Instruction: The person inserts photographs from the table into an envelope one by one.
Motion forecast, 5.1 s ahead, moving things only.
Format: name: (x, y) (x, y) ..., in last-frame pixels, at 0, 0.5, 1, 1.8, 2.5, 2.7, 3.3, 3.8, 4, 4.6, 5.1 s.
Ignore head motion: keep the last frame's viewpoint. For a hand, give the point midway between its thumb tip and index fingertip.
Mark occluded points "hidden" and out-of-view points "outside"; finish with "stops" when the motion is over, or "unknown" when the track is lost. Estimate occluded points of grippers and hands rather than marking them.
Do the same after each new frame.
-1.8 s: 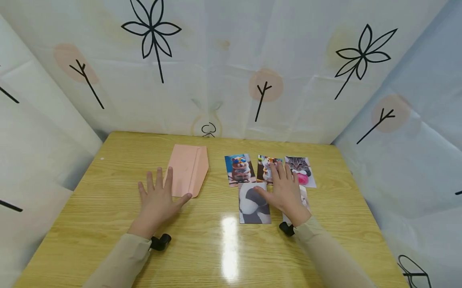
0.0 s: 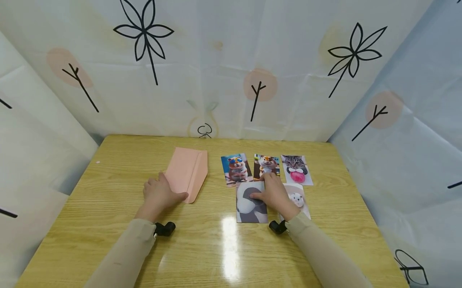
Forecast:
pink envelope: (186, 174) (187, 176) (189, 173) (201, 173) (202, 170) (203, 170) (203, 170) (203, 172) (205, 173) (209, 177) (203, 174)
gray and white plush photo: (251, 202) (253, 203) (251, 191) (239, 166) (222, 175) (220, 176) (216, 180) (214, 181) (213, 183) (213, 186) (208, 184)
left hand: (172, 185) (171, 192) (171, 187) (184, 189) (187, 188) (188, 188) (189, 189) (189, 190) (189, 190) (194, 194) (189, 192)
right hand: (255, 189) (259, 183) (260, 170) (254, 157) (236, 161) (233, 161) (227, 161) (224, 164) (222, 168) (220, 168) (237, 168)

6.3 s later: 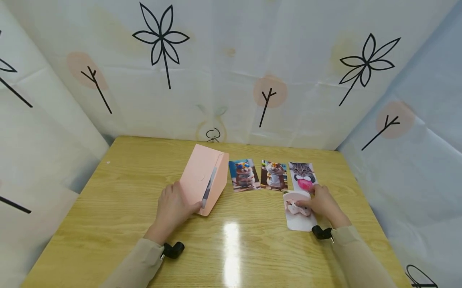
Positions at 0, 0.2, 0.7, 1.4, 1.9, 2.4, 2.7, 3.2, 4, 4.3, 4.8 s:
gray and white plush photo: (209, 188) (207, 188) (206, 189) (208, 190) (211, 191) (212, 191) (211, 191) (211, 199) hidden hidden hidden
white and pink plush toys photo: (300, 210) (299, 211) (300, 210) (292, 206) (265, 180) (244, 176) (239, 178) (233, 181) (228, 187) (226, 189) (223, 188)
right hand: (303, 199) (303, 200) (305, 198) (296, 187) (279, 168) (259, 165) (252, 166) (247, 169) (239, 172) (236, 172) (230, 169)

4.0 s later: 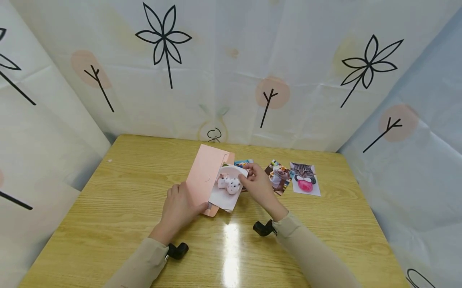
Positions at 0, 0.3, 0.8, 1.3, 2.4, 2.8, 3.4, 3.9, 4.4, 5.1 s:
white and pink plush toys photo: (228, 186) (225, 188) (222, 187) (221, 187) (217, 188) (215, 188) (213, 186) (214, 182) (212, 182) (210, 178)
right hand: (239, 172) (236, 172) (230, 169) (226, 171) (220, 184) (217, 183) (212, 189) (214, 185) (210, 185) (245, 174)

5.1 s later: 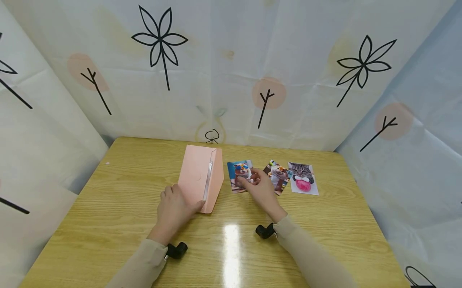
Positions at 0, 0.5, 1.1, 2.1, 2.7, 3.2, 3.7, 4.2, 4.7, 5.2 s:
white and pink plush toys photo: (208, 179) (209, 180) (208, 181) (210, 181) (211, 182) (211, 182) (212, 183) (213, 184) stops
white hamster photo with yellow and brown background: (276, 176) (276, 176) (274, 177) (275, 177) (275, 177) (275, 176) (272, 162) (249, 160) (238, 166) (237, 165)
right hand: (243, 175) (280, 167) (287, 170) (286, 175) (287, 174) (291, 166) (288, 155) (265, 154) (250, 159) (251, 159)

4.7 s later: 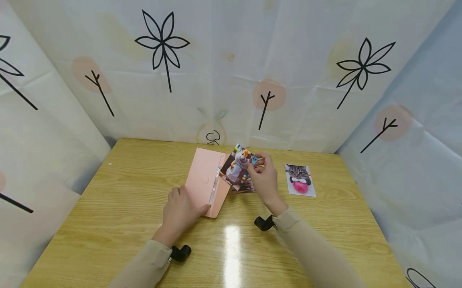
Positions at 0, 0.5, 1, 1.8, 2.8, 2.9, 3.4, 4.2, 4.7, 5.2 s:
white and pink plush toys photo: (214, 186) (215, 188) (212, 197) hidden hidden hidden hidden hidden hidden hidden
white hamster photo with yellow and brown background: (238, 166) (238, 166) (229, 177) (221, 185) (220, 187) (221, 186) (220, 187) (216, 185) (213, 183) (211, 184)
right hand: (250, 160) (252, 160) (239, 168) (228, 172) (226, 179) (226, 179) (221, 180) (214, 189) (232, 178) (269, 173)

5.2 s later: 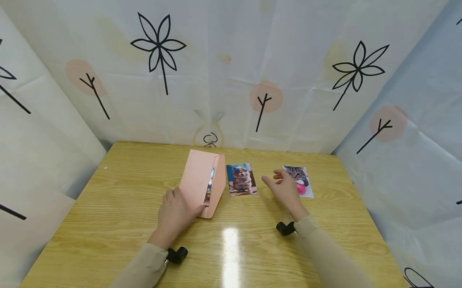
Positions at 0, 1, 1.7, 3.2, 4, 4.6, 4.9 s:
cat with pink ball photo: (300, 182) (297, 181) (294, 183) (288, 184) (274, 164) (258, 163) (248, 165)
right hand: (267, 175) (300, 177) (300, 185) (299, 180) (284, 164) (268, 164) (258, 168)

